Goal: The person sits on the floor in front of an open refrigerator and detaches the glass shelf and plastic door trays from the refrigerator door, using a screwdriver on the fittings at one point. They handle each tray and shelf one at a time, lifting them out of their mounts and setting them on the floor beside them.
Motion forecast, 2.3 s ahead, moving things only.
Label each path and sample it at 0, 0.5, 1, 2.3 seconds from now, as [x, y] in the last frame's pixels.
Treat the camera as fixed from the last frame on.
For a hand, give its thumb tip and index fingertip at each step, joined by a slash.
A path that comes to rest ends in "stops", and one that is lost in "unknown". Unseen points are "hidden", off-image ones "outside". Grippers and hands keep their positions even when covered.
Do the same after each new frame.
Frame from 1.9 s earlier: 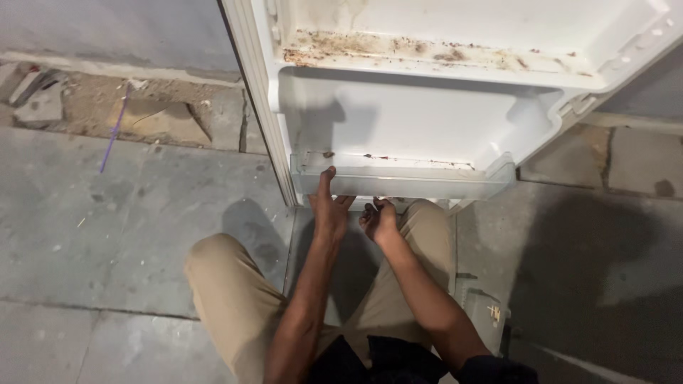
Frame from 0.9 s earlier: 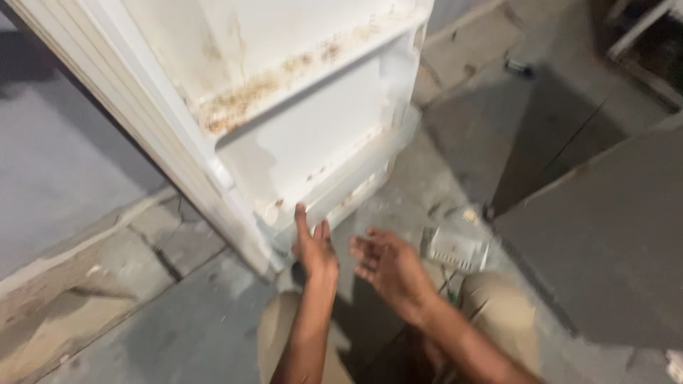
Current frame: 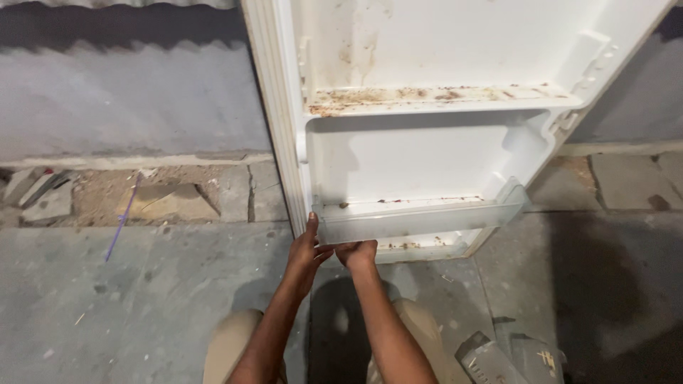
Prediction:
long clear plastic door tray: [420, 222] [424, 220] [435, 223] [454, 230]
left hand: [312, 215]/[319, 227] [317, 215]/[324, 228] [326, 220]/[317, 229] [354, 238]/[332, 225]
right hand: [369, 218]/[351, 210] [374, 214]/[357, 198] [367, 206]/[354, 198] [381, 213]/[365, 205]

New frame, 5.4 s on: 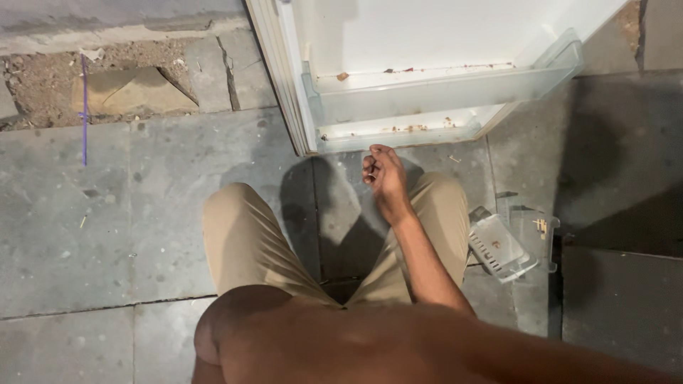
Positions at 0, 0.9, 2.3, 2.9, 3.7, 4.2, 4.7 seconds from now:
long clear plastic door tray: [443, 94] [413, 95] [421, 93] [445, 92] [445, 86] [442, 88] [436, 88]
green-handled screwdriver: hidden hidden [455, 287] [459, 281] [338, 141] [332, 146] [331, 141]
left hand: outside [299, 96]/[330, 99] [300, 106]/[322, 116] [304, 96]/[331, 110] [307, 94]/[319, 118] [306, 96]/[320, 115] [301, 97]/[318, 114]
right hand: [377, 153]/[374, 150] [362, 123]/[354, 121] [480, 231]/[474, 224] [451, 266]/[467, 269] [338, 149]/[343, 134] [332, 157]/[337, 142] [326, 136]/[329, 121]

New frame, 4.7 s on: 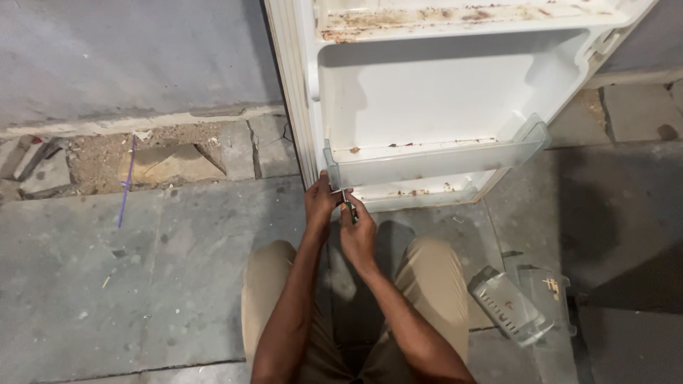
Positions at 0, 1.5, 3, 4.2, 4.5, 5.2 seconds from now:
long clear plastic door tray: [435, 163] [432, 162] [437, 160] [421, 159] stops
green-handled screwdriver: [349, 207] [347, 204] [347, 197] [378, 313] stops
left hand: [323, 171]/[336, 185] [324, 172]/[335, 188] [325, 169]/[342, 179] [323, 166]/[336, 171] [323, 165]/[331, 171] [329, 157]/[339, 159]
right hand: [344, 203]/[346, 191] [342, 203]/[342, 193] [353, 201]/[348, 193] [358, 258]/[355, 252] [503, 182]/[480, 174] [548, 177]/[500, 158]

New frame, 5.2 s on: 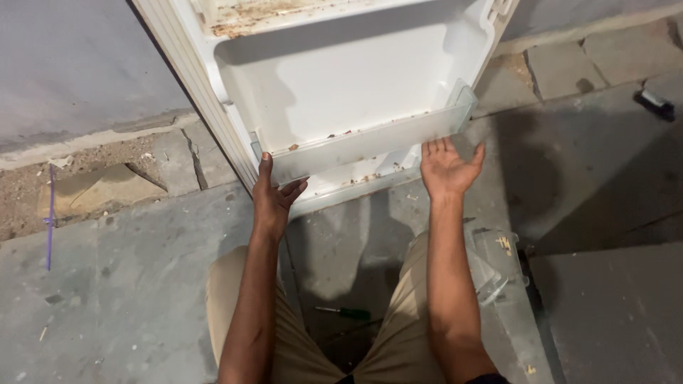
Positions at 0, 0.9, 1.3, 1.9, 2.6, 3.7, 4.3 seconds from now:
left hand: [264, 159]/[280, 158] [227, 175]/[280, 149] [246, 157]/[275, 141] [253, 153]/[268, 149] [253, 154]/[268, 148] [239, 184]/[290, 169] [235, 160]/[274, 149]
right hand: [485, 143]/[440, 131] [454, 136]/[423, 122] [466, 130]/[431, 117] [485, 131]/[445, 111] [484, 128]/[444, 114] [439, 116]/[411, 108] [434, 116]/[408, 107]

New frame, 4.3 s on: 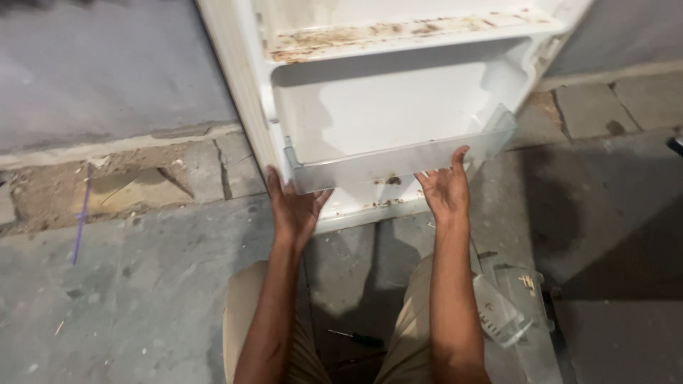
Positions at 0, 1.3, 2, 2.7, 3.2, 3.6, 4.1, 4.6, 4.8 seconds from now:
long clear plastic door tray: [397, 163] [408, 159] [363, 208] [257, 245] [204, 313] [348, 248] [371, 208] stops
left hand: [269, 172]/[304, 165] [292, 185]/[299, 164] [253, 257]/[250, 202] [118, 306]/[139, 289] [128, 373]/[108, 365] [275, 254]/[263, 250] [292, 215]/[285, 211] stops
right hand: [466, 147]/[438, 136] [511, 169]/[487, 148] [435, 208]/[426, 180] [412, 206]/[394, 199] [430, 194]/[427, 189] [399, 162]/[403, 152] [357, 174]/[362, 163] [324, 181]/[322, 169] [351, 167]/[351, 157]

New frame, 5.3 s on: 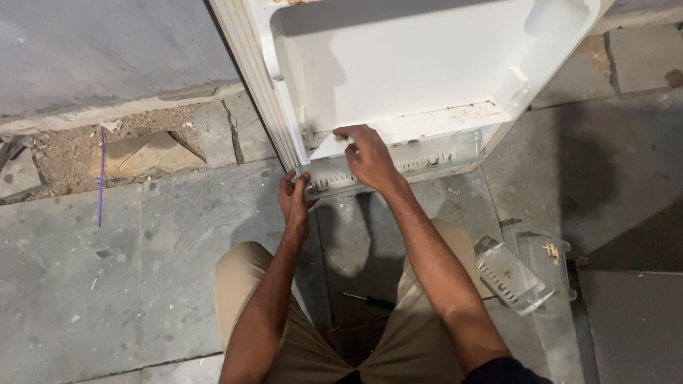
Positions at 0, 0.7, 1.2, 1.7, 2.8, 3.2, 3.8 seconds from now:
long clear plastic door tray: [392, 169] [370, 179] [210, 251] [169, 240] [258, 214] stops
left hand: [304, 176]/[296, 170] [281, 181]/[277, 173] [88, 272]/[115, 258] [74, 316]/[102, 293] [256, 233]/[240, 218] [357, 177]/[341, 144] [334, 178]/[319, 139]
right hand: [353, 146]/[341, 130] [412, 138]/[403, 128] [412, 140]/[402, 134] [412, 139]/[404, 131] [458, 135]/[464, 114] [474, 123]/[492, 101] [445, 125]/[461, 109]

